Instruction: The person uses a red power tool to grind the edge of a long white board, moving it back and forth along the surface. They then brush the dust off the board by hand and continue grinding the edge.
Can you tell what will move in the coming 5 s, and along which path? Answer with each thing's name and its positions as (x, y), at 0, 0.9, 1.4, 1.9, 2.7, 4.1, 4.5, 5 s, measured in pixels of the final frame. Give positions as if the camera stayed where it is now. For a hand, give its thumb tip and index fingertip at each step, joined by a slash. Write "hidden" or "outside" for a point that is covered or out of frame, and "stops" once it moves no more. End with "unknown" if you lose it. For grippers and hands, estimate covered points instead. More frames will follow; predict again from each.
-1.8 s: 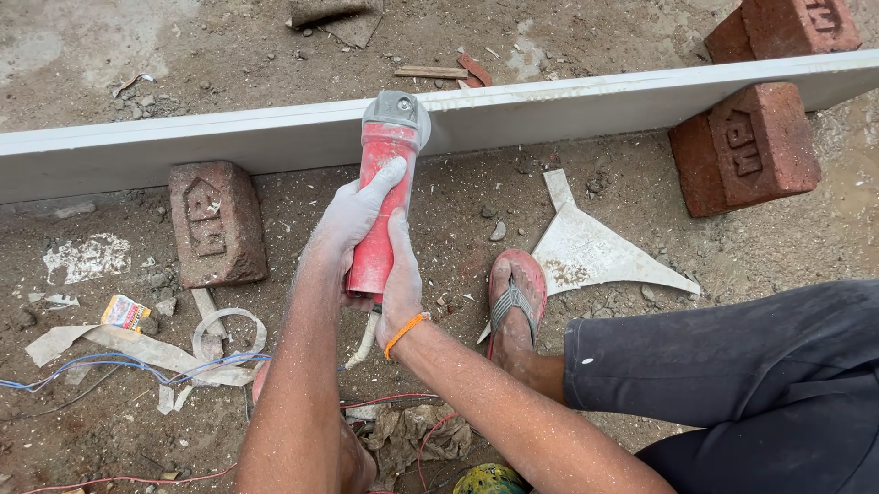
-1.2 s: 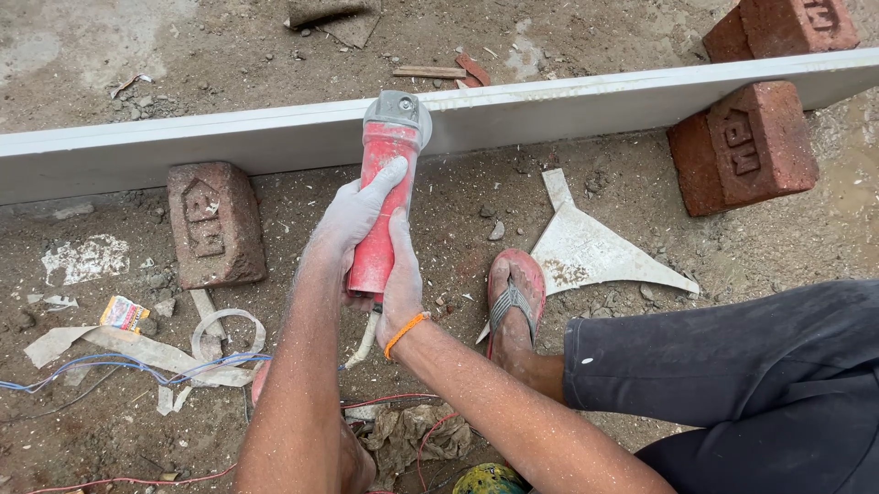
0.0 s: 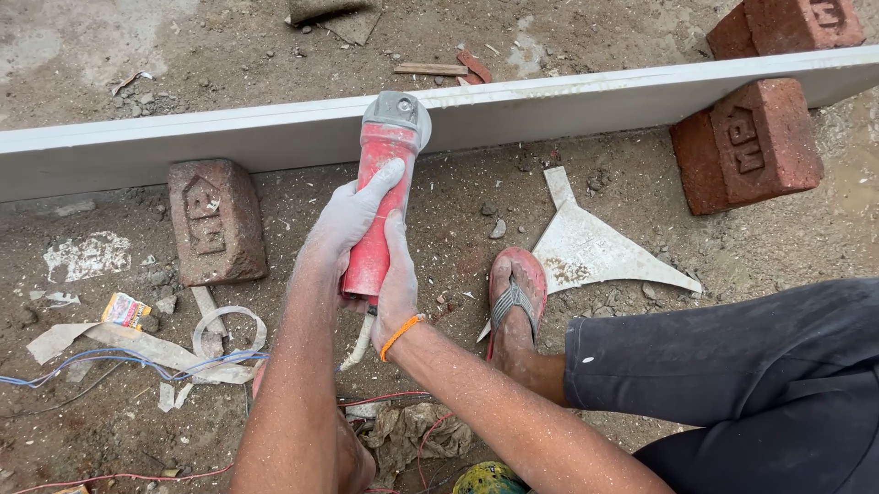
red angle grinder: (380, 192) (336, 197) (365, 199) (349, 198) (324, 200) (338, 198) (266, 210) (299, 207)
left hand: (394, 168)/(398, 188) (350, 172)/(362, 194) (378, 174)/(384, 197) (353, 173)/(363, 197) (336, 173)/(350, 198) (348, 170)/(357, 196) (273, 177)/(295, 206) (310, 179)/(327, 204)
right hand: (398, 218)/(352, 236) (361, 220)/(325, 244) (383, 222)/(345, 235) (364, 227)/(325, 246) (348, 222)/(312, 257) (356, 220)/(314, 244) (289, 231)/(264, 264) (323, 228)/(285, 255)

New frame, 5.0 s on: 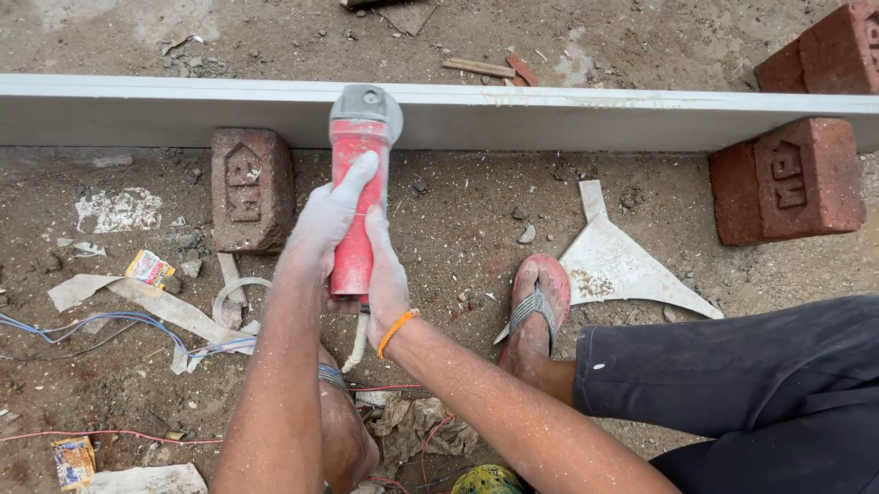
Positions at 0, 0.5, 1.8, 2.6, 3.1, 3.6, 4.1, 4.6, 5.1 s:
red angle grinder: (357, 189) (380, 188) (403, 186) (274, 188) (415, 188) (259, 192) (205, 196) (221, 194) (275, 188)
left hand: (372, 162)/(379, 189) (387, 159)/(391, 183) (415, 157)/(415, 185) (278, 149)/(301, 183) (432, 161)/(423, 192) (264, 157)/(290, 191) (193, 153)/(224, 184) (209, 154)/(241, 190) (272, 152)/(293, 186)
right hand: (381, 213)/(337, 235) (394, 213)/(352, 236) (417, 211)/(373, 230) (297, 208)/(269, 234) (431, 211)/(389, 220) (288, 210)/(254, 236) (329, 204)/(355, 148) (390, 178)/(383, 104) (458, 173)/(474, 98)

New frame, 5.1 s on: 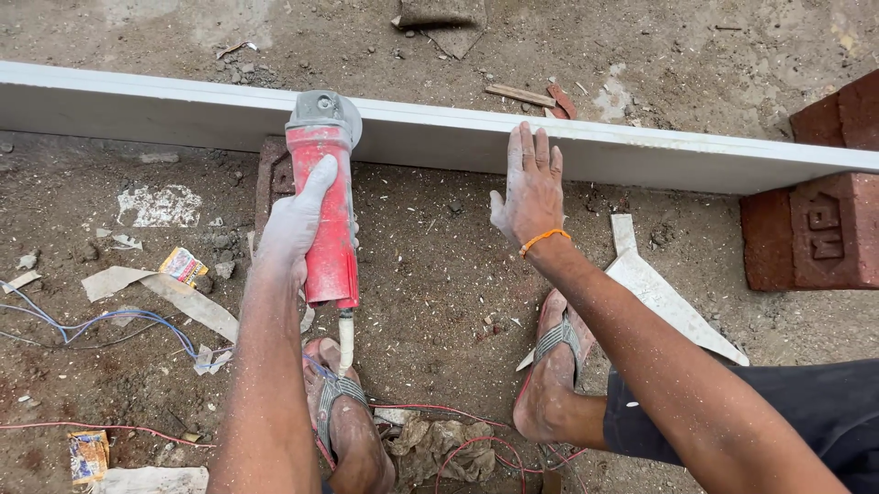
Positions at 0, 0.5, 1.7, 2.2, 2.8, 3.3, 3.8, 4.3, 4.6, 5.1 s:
red angle grinder: (325, 198) (329, 198) (481, 219) (509, 219) (516, 222) (513, 219) (515, 221) (515, 221) (495, 215) (500, 218)
left hand: (329, 164)/(341, 197) (334, 164)/(347, 199) (498, 192)/(492, 217) (526, 196)/(517, 223) (535, 193)/(525, 219) (534, 192)/(524, 217) unknown
right hand: (494, 195)/(519, 125) (472, 189)/(459, 123) (503, 236)/(464, 242) (524, 244)/(481, 268) (531, 243)/(489, 264) (529, 243)/(485, 261) (529, 245)/(485, 268) (529, 244)/(484, 269) (514, 236)/(472, 263) (519, 239)/(475, 264)

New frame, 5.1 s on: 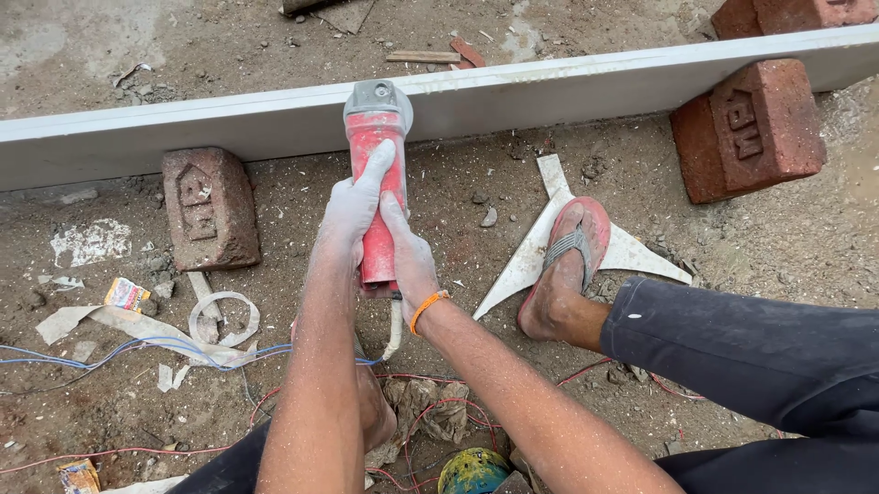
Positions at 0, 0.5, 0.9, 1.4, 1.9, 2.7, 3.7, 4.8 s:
red angle grinder: (379, 184) (383, 181) (387, 180) (386, 178) (388, 179) (390, 177) (393, 175) (399, 177)
left hand: (390, 149)/(400, 180) (394, 145)/(403, 177) (397, 143)/(403, 177) (398, 140)/(403, 175) (402, 138)/(408, 175) (402, 138)/(409, 175) (407, 138)/(413, 170) (413, 140)/(418, 173)
right hand: (394, 201)/(368, 235) (396, 196)/(368, 231) (396, 194)/(368, 229) (396, 190)/(366, 225) (399, 189)/(367, 226) (398, 189)/(371, 219) (403, 189)/(374, 228) (408, 190)/(378, 227)

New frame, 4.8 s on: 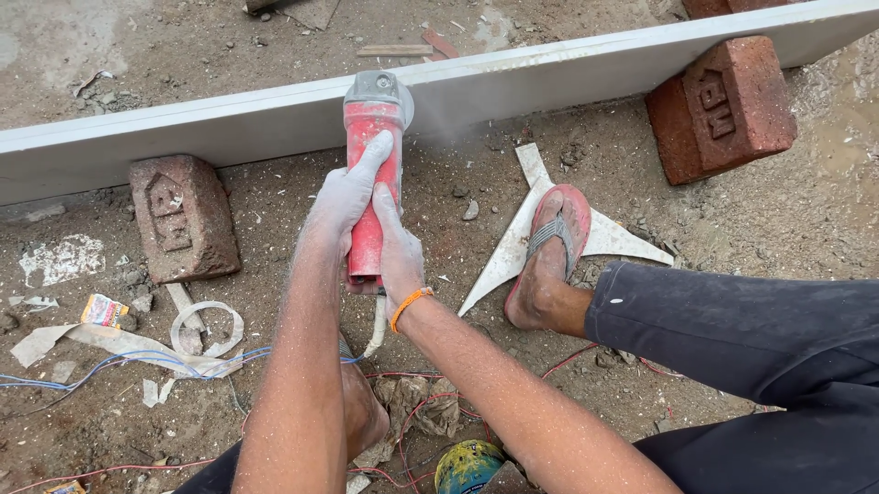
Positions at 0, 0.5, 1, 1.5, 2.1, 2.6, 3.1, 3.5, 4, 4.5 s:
red angle grinder: (372, 178) (375, 177) (366, 177) (374, 178) (374, 176) (378, 175) (376, 175) (373, 177) (355, 183) (360, 183)
left hand: (384, 141)/(393, 173) (389, 138)/(397, 174) (379, 142)/(388, 176) (382, 142)/(390, 174) (381, 141)/(391, 170) (383, 138)/(393, 169) (382, 139)/(393, 169) (378, 140)/(391, 170) (358, 144)/(374, 176) (366, 144)/(381, 175)

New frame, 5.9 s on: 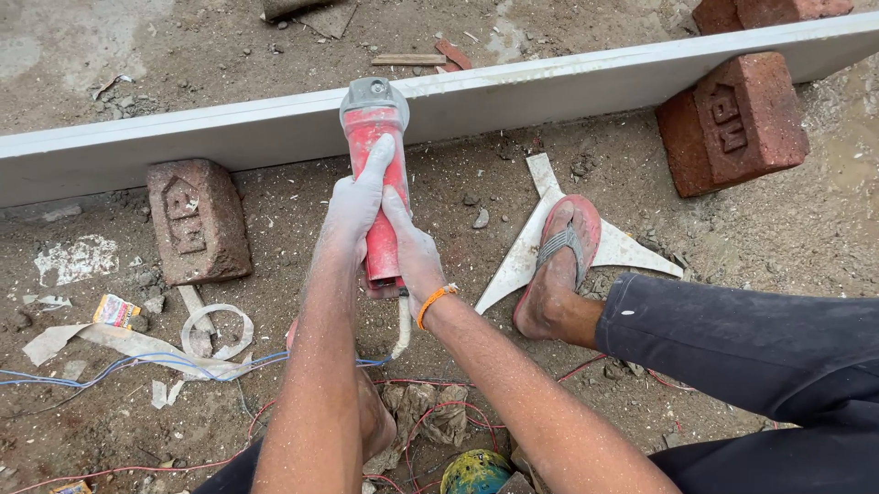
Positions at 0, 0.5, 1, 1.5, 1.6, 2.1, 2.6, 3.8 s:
red angle grinder: (379, 184) (380, 191) (395, 195) (415, 205) (421, 203) (402, 204) (392, 197) (398, 204)
left hand: (390, 144)/(399, 176) (391, 154)/(402, 184) (395, 166)/(381, 200) (418, 172)/(410, 195) (423, 173)/(416, 195) (412, 171)/(416, 187) (404, 163)/(411, 184) unknown
right hand: (393, 196)/(370, 238) (396, 205)/(370, 240) (397, 209)/(378, 207) (427, 210)/(411, 218) (430, 209)/(414, 216) (423, 213)/(409, 214) (407, 212)/(382, 227) (411, 219)/(382, 245)

